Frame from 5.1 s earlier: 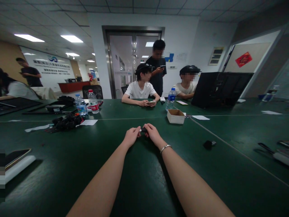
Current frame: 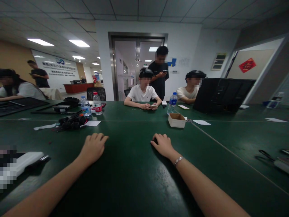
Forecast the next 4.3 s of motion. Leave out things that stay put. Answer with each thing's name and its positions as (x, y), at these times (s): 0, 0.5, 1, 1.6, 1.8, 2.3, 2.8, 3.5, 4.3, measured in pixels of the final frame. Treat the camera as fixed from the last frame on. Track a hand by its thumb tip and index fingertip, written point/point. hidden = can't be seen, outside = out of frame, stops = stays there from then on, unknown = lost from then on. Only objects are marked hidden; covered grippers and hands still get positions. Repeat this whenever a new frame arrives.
small black adapter: (155, 140) (144, 133) (146, 135) (146, 134) (144, 133) (144, 133) (144, 133) (143, 132) (143, 131)
left hand: (103, 144)/(108, 138) (146, 136)/(146, 130) (145, 135)/(146, 133) (139, 129)/(139, 127) (141, 129)/(140, 128) (141, 130)/(141, 129) (141, 129)/(140, 131) (139, 127)/(139, 132) (144, 132)/(143, 127)
right hand: (151, 141)/(154, 141) (146, 127)/(147, 130) (148, 126)/(149, 129) (143, 136)/(143, 133) (141, 137)/(143, 131) (142, 136)/(143, 133) (142, 135)/(142, 133) (142, 135)/(141, 131) (145, 128)/(145, 130)

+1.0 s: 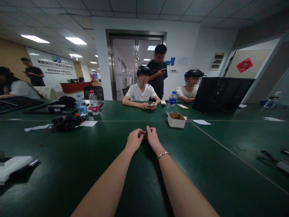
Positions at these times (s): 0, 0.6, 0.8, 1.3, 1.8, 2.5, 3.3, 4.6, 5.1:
left hand: (144, 135)/(145, 134) (138, 129)/(138, 127) (139, 130)/(139, 128) (140, 130)/(139, 129) (139, 129)/(139, 131) (138, 127)/(137, 132) (142, 132)/(141, 127) (139, 130)/(141, 134) (141, 133)/(139, 129)
right hand: (147, 126)/(148, 129) (141, 136)/(142, 133) (140, 138)/(142, 131) (141, 136)/(142, 134) (141, 136)/(141, 133) (141, 135)/(140, 132) (144, 128)/(144, 130) stops

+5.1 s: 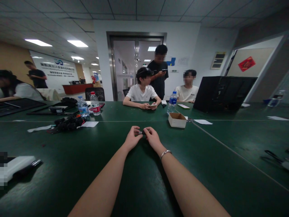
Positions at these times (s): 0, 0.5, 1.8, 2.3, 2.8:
left hand: (142, 134)/(139, 129) (139, 131)/(141, 132) (141, 130)/(141, 137) stops

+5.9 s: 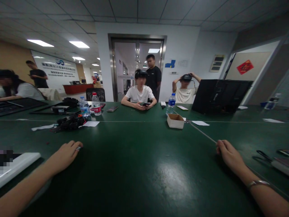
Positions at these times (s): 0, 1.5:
black and silver USB-style stick: (79, 148) (138, 135)
left hand: (79, 149)/(82, 148) (140, 138)/(142, 136)
right hand: (218, 141)/(218, 146) (197, 142)/(197, 140)

